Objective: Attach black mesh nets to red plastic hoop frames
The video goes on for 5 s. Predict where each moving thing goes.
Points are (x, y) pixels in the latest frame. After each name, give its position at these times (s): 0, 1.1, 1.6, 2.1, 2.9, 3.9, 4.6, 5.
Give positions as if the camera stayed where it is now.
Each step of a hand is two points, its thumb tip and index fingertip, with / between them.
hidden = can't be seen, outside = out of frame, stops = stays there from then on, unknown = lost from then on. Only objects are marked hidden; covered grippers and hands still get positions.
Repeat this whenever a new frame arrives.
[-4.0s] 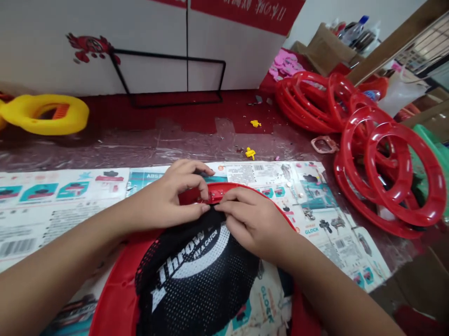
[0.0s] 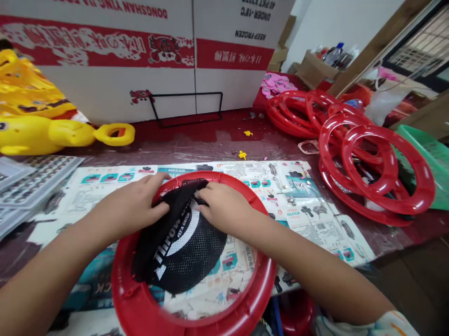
red plastic hoop frame: (194, 254) (180, 245) (177, 239) (177, 240) (184, 245) stops
black Throw Ball mesh net: (181, 237) (173, 235) (172, 232) (173, 233) (178, 236) stops
left hand: (166, 198)/(169, 178) (179, 187)/(182, 187) (171, 186)/(176, 189) (173, 184)/(185, 184) (175, 188)/(183, 185) (178, 191)/(194, 179) stops
right hand: (195, 204)/(199, 201) (189, 188)/(192, 177) (199, 177)/(186, 183) (194, 177)/(186, 186) (192, 181)/(188, 183) (202, 170)/(197, 161) (200, 170)/(196, 163) (199, 170)/(197, 165)

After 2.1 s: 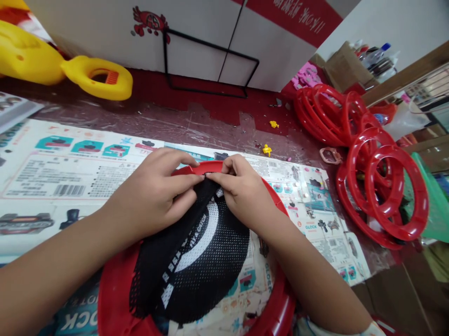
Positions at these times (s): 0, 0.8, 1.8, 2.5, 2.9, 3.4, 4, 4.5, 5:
red plastic hoop frame: (196, 263) (200, 264) (198, 264) (198, 264) (198, 265) (199, 262) (188, 288) (185, 300) (183, 297)
black Throw Ball mesh net: (190, 251) (192, 251) (192, 250) (192, 250) (192, 251) (192, 250) (175, 270) (169, 285) (169, 279)
left hand: (195, 183)/(205, 181) (194, 186)/(199, 180) (196, 189)/(214, 176) (195, 189)/(216, 172) (196, 190)/(215, 174) (195, 187)/(215, 174) (178, 189)/(181, 171) (195, 194)/(199, 193) (201, 189)/(195, 193)
right hand: (221, 176)/(206, 184) (216, 179)/(207, 178) (228, 167)/(221, 152) (225, 165)/(220, 154) (224, 165)/(220, 157) (227, 165)/(221, 156) (206, 200)/(218, 202) (212, 204)/(215, 212) (217, 196)/(207, 193)

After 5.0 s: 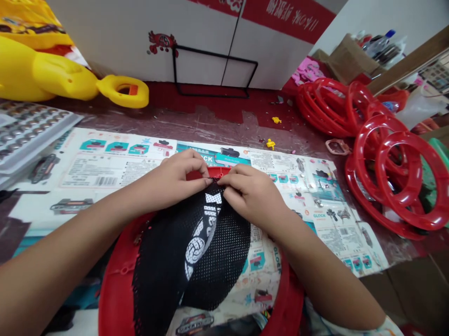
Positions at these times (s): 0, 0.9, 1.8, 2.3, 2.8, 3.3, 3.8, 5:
left hand: (211, 178)/(206, 183) (205, 173)/(198, 182) (213, 187)/(223, 186) (213, 188)/(224, 181) (213, 188)/(220, 176) (214, 189)/(218, 178) (213, 189)/(223, 181) (213, 190)/(222, 181)
right hand: (226, 184)/(217, 183) (225, 183)/(216, 185) (239, 185)/(238, 190) (233, 182)/(232, 186) (228, 196)/(231, 205) (235, 187)/(236, 192) (237, 179)/(237, 184) (250, 184)/(251, 190)

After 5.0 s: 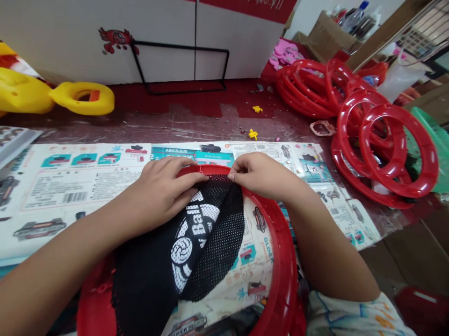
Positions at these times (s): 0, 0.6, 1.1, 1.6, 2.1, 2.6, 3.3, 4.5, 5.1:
red plastic hoop frame: (188, 267) (187, 268) (184, 275) (190, 283) (177, 293) (177, 290) (178, 290) (180, 288) (172, 294)
black Throw Ball mesh net: (175, 254) (175, 253) (163, 265) (170, 274) (160, 275) (160, 273) (161, 275) (165, 270) (154, 275)
left hand: (194, 188)/(204, 177) (194, 188)/(204, 176) (165, 192)/(180, 166) (199, 178)/(206, 176) (194, 184)/(192, 190) (194, 182)/(188, 191) (196, 193)/(206, 191) (194, 195)/(212, 187) (177, 193)/(200, 188)
right hand: (233, 175)/(235, 182) (232, 176)/(232, 182) (208, 201)/(212, 200) (220, 193)/(205, 177) (213, 195)/(202, 193) (211, 193)/(203, 192) (219, 187)/(222, 189) (223, 185)/(220, 189) (215, 217)/(219, 220)

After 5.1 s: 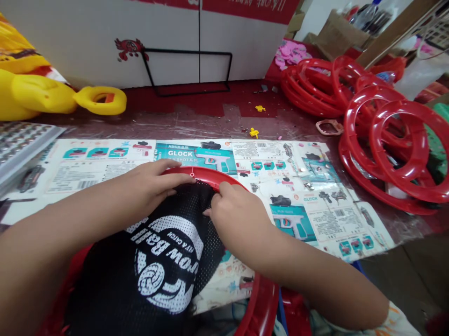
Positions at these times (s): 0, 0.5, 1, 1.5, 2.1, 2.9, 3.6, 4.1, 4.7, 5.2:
red plastic hoop frame: (165, 278) (157, 286) (154, 285) (156, 282) (158, 285) (159, 284) (157, 279) (189, 274) (187, 274) (185, 275)
black Throw Ball mesh net: (149, 259) (143, 267) (143, 266) (145, 264) (146, 267) (146, 266) (146, 263) (184, 261) stops
left hand: (175, 185)/(198, 182) (167, 185)/(174, 185) (183, 188)/(187, 188) (185, 186)/(197, 182) (185, 187)/(199, 179) (186, 187)/(199, 176) (163, 182)/(178, 174) (176, 186)/(171, 183) (198, 199)/(200, 173) (199, 199)/(200, 177)
right hand: (211, 210)/(215, 214) (213, 198)/(202, 192) (216, 182)/(198, 183) (216, 177)/(202, 180) (210, 178)/(206, 179) (210, 178)/(207, 182) (221, 197)/(218, 203) (222, 180)/(208, 186) (220, 177)/(206, 181) (218, 175)/(205, 178)

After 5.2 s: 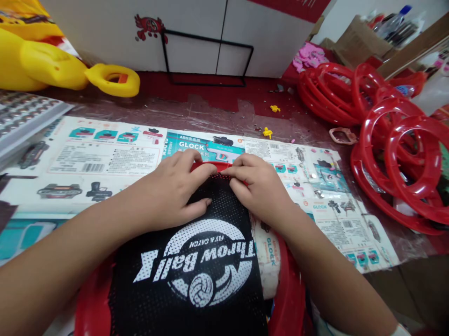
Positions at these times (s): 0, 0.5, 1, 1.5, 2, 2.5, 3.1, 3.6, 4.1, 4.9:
red plastic hoop frame: (191, 275) (190, 277) (191, 275) (192, 277) (191, 277) (175, 276) (165, 286) (170, 283) (172, 280) (174, 279)
black Throw Ball mesh net: (188, 259) (187, 261) (188, 260) (189, 262) (190, 262) (174, 263) (167, 271) (174, 267) (177, 265) (178, 263)
left hand: (210, 196)/(211, 173) (207, 198)/(211, 177) (208, 199)/(223, 179) (208, 200)/(228, 178) (209, 200)/(230, 181) (195, 199)/(205, 177) (197, 193)/(198, 166) (207, 186)/(208, 181) (207, 185)/(219, 179) (207, 184)/(216, 178)
right hand: (232, 173)/(217, 175) (233, 188)/(229, 191) (241, 180)/(233, 184) (246, 177)/(236, 182) (252, 180)/(240, 188) (239, 199)/(234, 201) (221, 202)/(220, 207) (228, 183)/(217, 184) (230, 180)/(219, 183) (230, 180)/(222, 184)

